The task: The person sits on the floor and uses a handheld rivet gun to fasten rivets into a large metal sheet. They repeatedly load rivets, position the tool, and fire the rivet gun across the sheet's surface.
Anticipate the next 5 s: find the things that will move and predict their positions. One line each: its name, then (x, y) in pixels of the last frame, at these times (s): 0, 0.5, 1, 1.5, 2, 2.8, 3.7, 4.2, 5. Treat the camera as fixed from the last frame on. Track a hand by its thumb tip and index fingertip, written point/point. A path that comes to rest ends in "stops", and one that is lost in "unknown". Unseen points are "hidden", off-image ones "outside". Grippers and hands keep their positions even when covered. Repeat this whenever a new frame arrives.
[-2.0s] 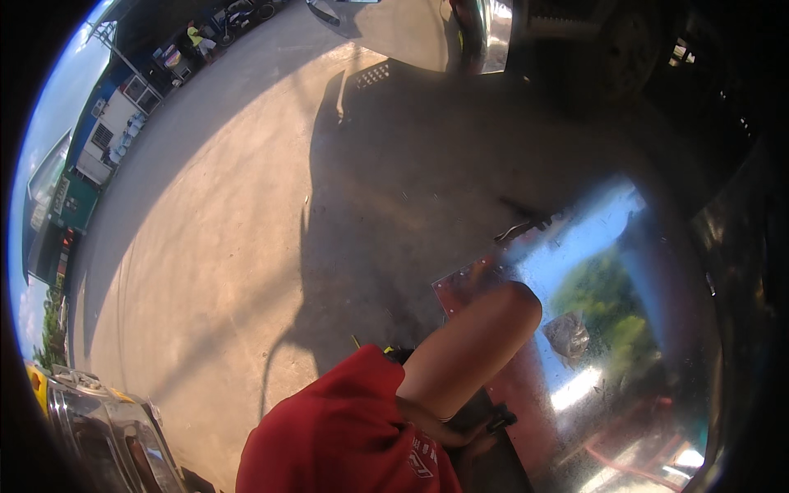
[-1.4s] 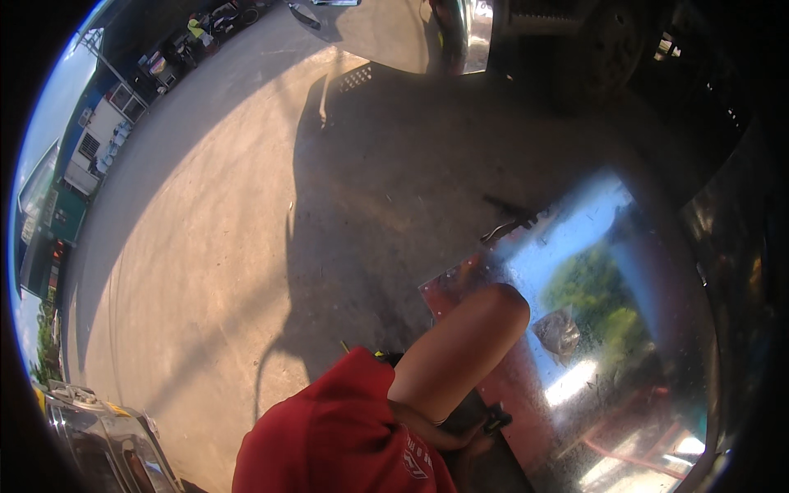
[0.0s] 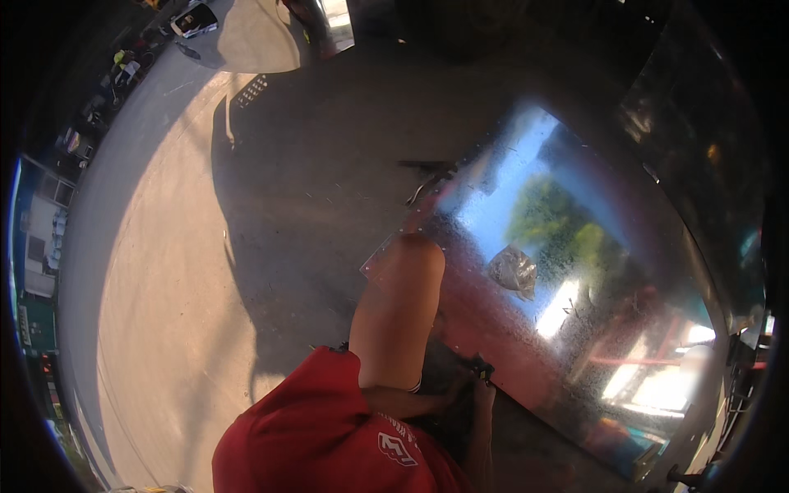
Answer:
green and black hand rivet gun: (476, 375) (463, 386) (459, 389) (462, 391) (463, 390) (463, 386) (458, 386) (459, 388) (556, 299)
left hand: (494, 374)/(485, 378) (452, 364)/(458, 383) (444, 370)/(454, 392) (441, 376)/(458, 398) (446, 370)/(462, 398) (450, 366)/(465, 396) (443, 362)/(454, 390) (447, 367)/(452, 388) (547, 305)/(530, 314)
right hand: (473, 369)/(474, 382) (453, 376)/(456, 389) (448, 382)/(450, 393) (455, 383)/(455, 400) (461, 381)/(460, 395) (457, 376)/(455, 388) (450, 377)/(448, 394) (453, 381)/(451, 393) (584, 421)/(566, 382)

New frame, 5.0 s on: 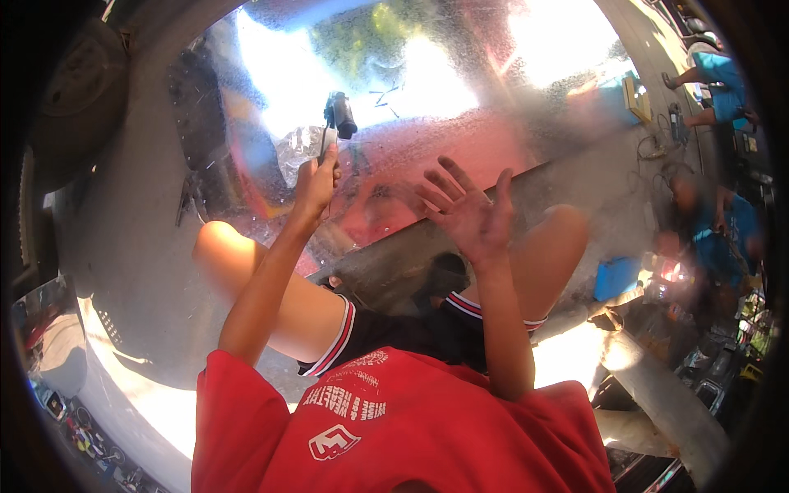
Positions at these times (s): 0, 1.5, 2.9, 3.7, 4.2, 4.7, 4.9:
green and black hand rivet gun: (335, 129) (400, 178) (522, 195) (420, 180) (394, 204) (396, 199) (412, 193)
small silver blind rivet: hidden (388, 120) (518, 71) hidden hidden hidden hidden
left hand: (335, 144)/(339, 167) (408, 196)/(426, 208) (488, 230)/(515, 200) (479, 198)/(443, 171) (421, 186)/(413, 187) (427, 183)/(415, 185) (416, 186)/(429, 179)
right hand: (508, 168)/(442, 162) (389, 119)/(397, 118) (530, 67)/(518, 71) (529, 130)/(520, 128) stops

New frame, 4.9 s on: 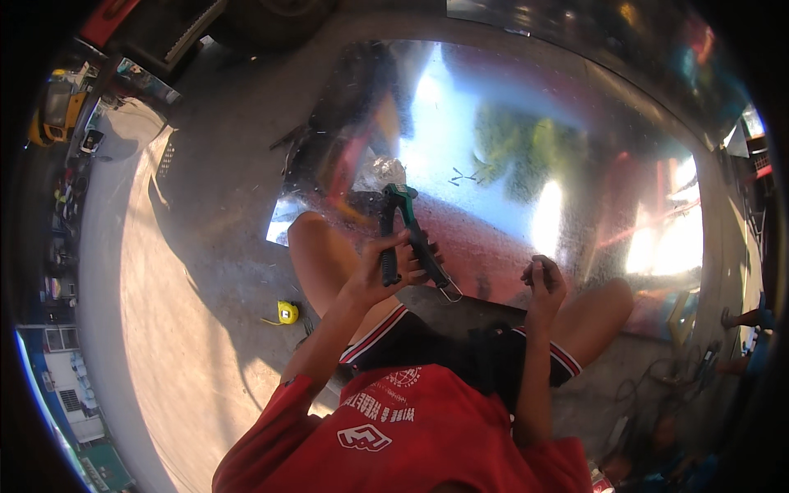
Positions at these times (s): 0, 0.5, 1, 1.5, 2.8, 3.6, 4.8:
green and black hand rivet gun: (402, 234) (404, 247) (412, 264) (445, 323) (441, 247) (414, 234) (450, 234)
small silver blind rivet: hidden hidden (481, 230) (498, 255) hidden (449, 206) hidden
left hand: (406, 231)/(422, 236) (398, 279)/(409, 269) (377, 314)/(406, 297) (390, 400)/(501, 362) (449, 239)/(454, 249) (384, 242)/(430, 233) (455, 236)/(448, 237)
right hand: (535, 263)/(531, 258) (514, 249)/(511, 244) (494, 224)/(492, 224) (506, 240)/(499, 247) (445, 207)/(450, 205) (456, 199)/(453, 200) (460, 194)/(440, 216)

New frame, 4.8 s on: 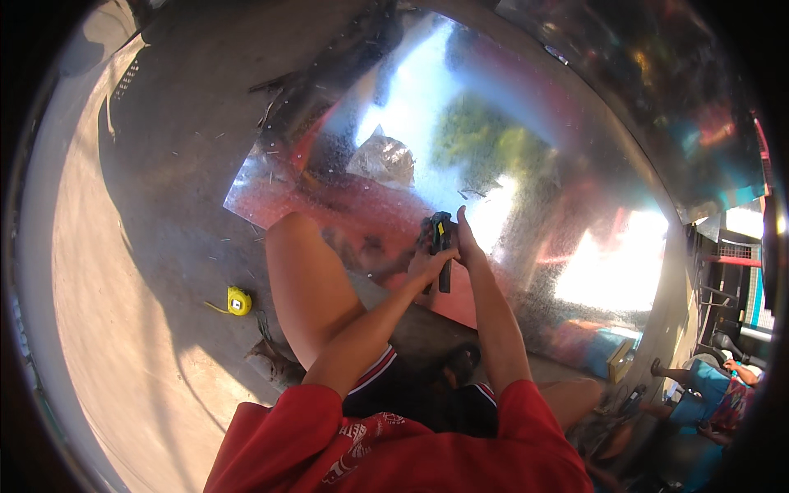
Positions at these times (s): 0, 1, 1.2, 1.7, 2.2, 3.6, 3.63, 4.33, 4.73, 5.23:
left hand: (454, 255)/(436, 247) (423, 238)/(440, 262) (425, 262)/(439, 281) (420, 271)/(439, 275) (410, 272)/(433, 272) (405, 268)/(435, 275) (406, 267)/(436, 272) (409, 270)/(443, 264) (410, 269)/(438, 265) (416, 266)/(450, 264)
right hand: (462, 206)/(432, 222) (446, 260)/(439, 263) (443, 260)/(442, 266) (421, 264)/(429, 273) (425, 269)/(432, 270) (433, 265)/(440, 278) (433, 264)/(441, 278) (431, 264)/(443, 273) (431, 268)/(442, 278) (435, 254)/(449, 267)

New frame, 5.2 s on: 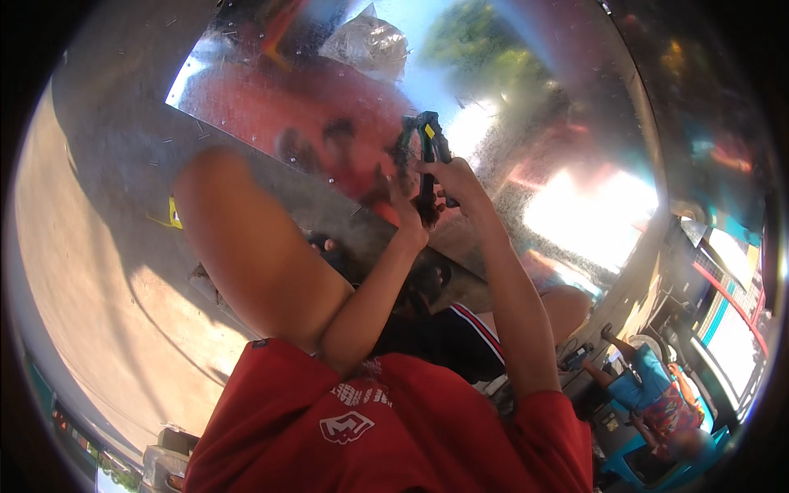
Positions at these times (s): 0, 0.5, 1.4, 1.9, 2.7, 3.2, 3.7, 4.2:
left hand: (389, 174)/(431, 179) (390, 178)/(424, 174) (383, 175)/(422, 182) (411, 177)/(435, 190) (389, 182)/(433, 180) (387, 177)/(428, 181) (386, 183)/(425, 179) (384, 180)/(411, 171)

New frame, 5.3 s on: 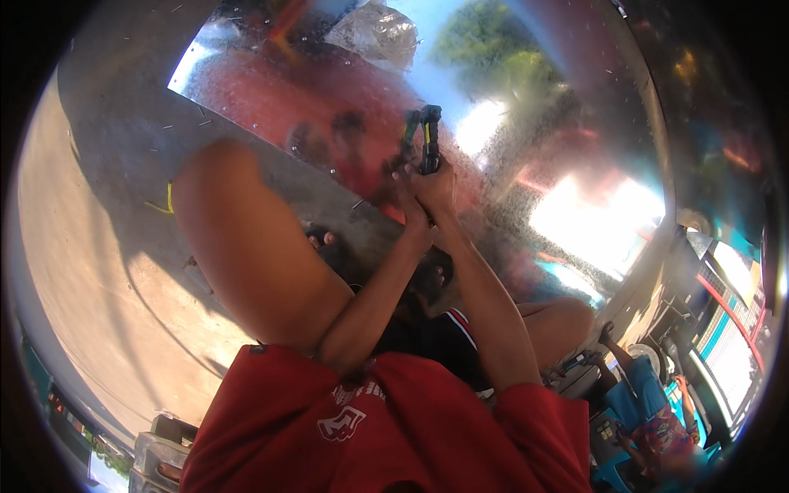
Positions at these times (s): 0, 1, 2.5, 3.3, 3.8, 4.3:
green and black hand rivet gun: (430, 155) (427, 157) (421, 122) (395, 142) (458, 166) (460, 175)
small silver blind rivet: hidden hidden hidden (467, 110) (576, 132) (572, 155)
left hand: (388, 175)/(419, 167) (392, 173)/(418, 166) (437, 126)/(433, 127) (400, 128)/(410, 128) (429, 184)/(458, 181) (425, 202)/(459, 191)
right hand: (406, 163)/(421, 166) (404, 169)/(421, 171) (397, 181)/(438, 139) (470, 110)/(472, 109) (584, 150)/(587, 149) (584, 174)/(588, 169)

